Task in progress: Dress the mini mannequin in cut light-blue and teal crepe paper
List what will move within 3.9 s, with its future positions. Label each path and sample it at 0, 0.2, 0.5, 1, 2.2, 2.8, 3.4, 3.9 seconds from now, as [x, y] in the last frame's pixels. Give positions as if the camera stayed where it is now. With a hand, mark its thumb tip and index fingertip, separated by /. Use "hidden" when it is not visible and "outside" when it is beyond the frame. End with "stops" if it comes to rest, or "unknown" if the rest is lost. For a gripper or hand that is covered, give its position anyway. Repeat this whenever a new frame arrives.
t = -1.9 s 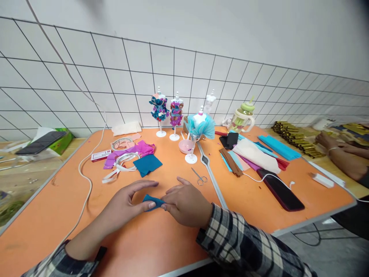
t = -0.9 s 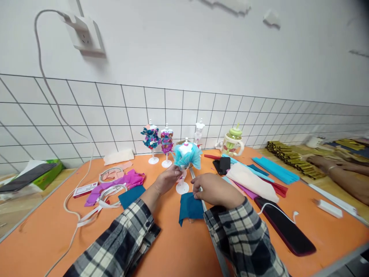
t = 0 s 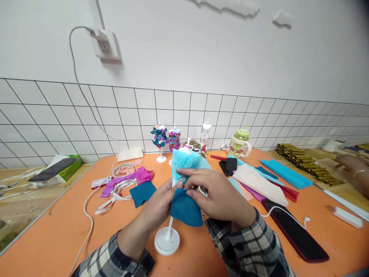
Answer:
teal crepe paper piece: [185, 208] [190, 210] [190, 206] [188, 199] [184, 193] [186, 195] [187, 206] [181, 194]
left hand: [187, 184]/[190, 186] [184, 186]/[185, 182] [175, 197]/[186, 177] [183, 181]/[188, 171] [171, 173]/[179, 171] [174, 178]/[179, 166] [171, 178]/[177, 176] [167, 171]/[170, 172]
right hand: [190, 189]/[185, 195] [194, 192]/[191, 197] [190, 186]/[185, 189] [186, 185]/[187, 182] [186, 180]/[188, 180] [185, 179]/[186, 179] [194, 192]/[191, 192] [193, 176]/[191, 178]

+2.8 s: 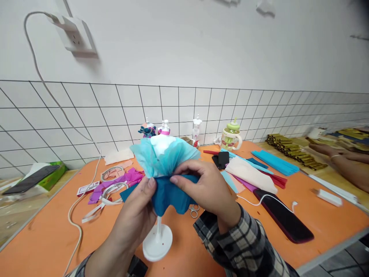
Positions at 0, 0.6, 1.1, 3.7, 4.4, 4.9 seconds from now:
teal crepe paper piece: [172, 195] [172, 207] [167, 195] [164, 203] [161, 199] [157, 218]
mini mannequin with light-blue paper skirt: [164, 177] [161, 180] [160, 175] [151, 179] hidden hidden
left hand: [157, 178]/[165, 165] [153, 179]/[162, 176] [150, 171]/[154, 173] [146, 182]/[162, 171] unknown
right hand: [171, 179]/[172, 178] [180, 191]/[177, 192] [180, 175]/[178, 176] [162, 188]/[164, 172] [167, 181]/[166, 182] [160, 190]/[168, 189]

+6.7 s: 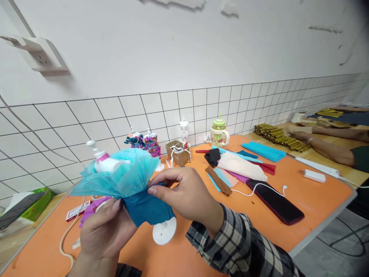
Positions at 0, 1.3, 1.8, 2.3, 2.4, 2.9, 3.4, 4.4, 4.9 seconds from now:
teal crepe paper piece: [148, 208] [147, 210] [141, 209] [150, 205] [151, 205] [143, 204] [139, 219] [142, 222] [141, 209]
mini mannequin with light-blue paper skirt: [130, 191] [137, 187] [133, 188] [140, 189] [140, 189] [139, 188] [144, 197] [145, 202] [148, 194]
left hand: [119, 196]/[133, 174] [136, 202]/[133, 206] [126, 196]/[141, 185] [142, 203]/[144, 199] [144, 202]/[148, 196] [144, 193]/[153, 186] [151, 203]/[156, 197] [164, 205]/[155, 203] unknown
right hand: [146, 191]/[144, 190] [139, 199]/[138, 196] [139, 200]/[143, 192] [148, 194]/[155, 196] [145, 196]/[158, 195] [147, 196]/[157, 173] [157, 193]/[152, 195] [155, 196]/[158, 178] [143, 213]/[147, 186]

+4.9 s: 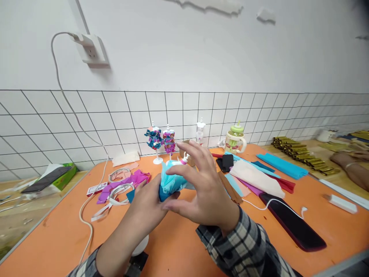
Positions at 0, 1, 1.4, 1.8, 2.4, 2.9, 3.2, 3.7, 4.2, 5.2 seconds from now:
teal crepe paper piece: [163, 195] [146, 186] [135, 185] [136, 187] [139, 169] [134, 175] [135, 179] [143, 174] [153, 167] [153, 190]
mini mannequin with light-blue paper skirt: [170, 183] [137, 169] [131, 166] [130, 167] [145, 155] [140, 157] [139, 160] [144, 159] [156, 155] [147, 170]
right hand: [164, 200]/[170, 175] [168, 179]/[175, 178] [147, 222]/[143, 225] [146, 222]/[144, 225] [154, 205]/[148, 213] [155, 208]/[146, 216] [146, 210]/[140, 215] [152, 208]/[142, 210] [151, 220]/[135, 229] [167, 184]/[170, 172]

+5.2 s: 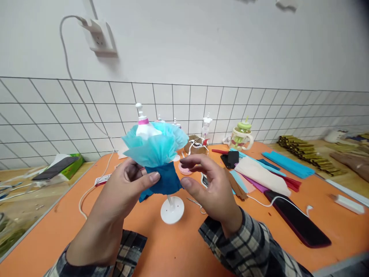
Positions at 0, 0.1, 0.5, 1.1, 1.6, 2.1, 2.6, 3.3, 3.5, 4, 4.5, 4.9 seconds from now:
teal crepe paper piece: [163, 181] [170, 182] [177, 188] [174, 193] [169, 192] [166, 203] stops
mini mannequin with light-blue paper skirt: [157, 162] [165, 164] [171, 168] [174, 170] [174, 181] [171, 196] [169, 193] stops
teal crepe paper piece: [146, 188] [146, 188] [146, 188] [146, 188] [146, 188] [146, 188] [146, 188] [135, 175] [115, 170] [129, 175] [125, 181] [132, 182]
right hand: [180, 175]/[183, 163] [177, 178]/[181, 167] [180, 173]/[185, 175] [178, 174]/[181, 164] [172, 181]/[174, 180] [199, 191]/[199, 188] [208, 203]/[207, 201] [204, 209]/[201, 204] stops

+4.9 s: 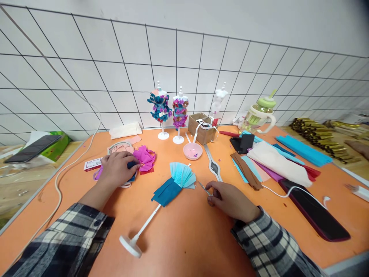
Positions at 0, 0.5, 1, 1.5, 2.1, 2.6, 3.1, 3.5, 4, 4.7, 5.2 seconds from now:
teal crepe paper piece: [128, 168] [129, 169] [119, 172] stops
crumpled magenta crepe paper: [145, 158] [143, 160] [155, 184] [138, 175] [146, 180] stops
small white tape strip: hidden hidden hidden [124, 192] [124, 182] [159, 223] [173, 234] [101, 198] [135, 191] [150, 182] [160, 175]
left hand: [139, 163]/[137, 164] [134, 156]/[135, 157] [142, 184]/[140, 187] [120, 190]/[121, 192] [122, 193]/[126, 187] [167, 220]/[168, 223] [167, 236]/[171, 243] [122, 191]/[123, 187] [135, 192]/[137, 189] [131, 191]/[139, 188] [157, 178]/[160, 174]
right hand: [212, 199]/[206, 193] [210, 197]/[207, 192] [164, 203]/[167, 174] [153, 170]/[145, 160] [211, 180]/[207, 179] [172, 227]/[168, 223] [174, 233]/[177, 240] outside [186, 211]/[176, 205] [181, 201]/[183, 201] [179, 180]/[176, 181]

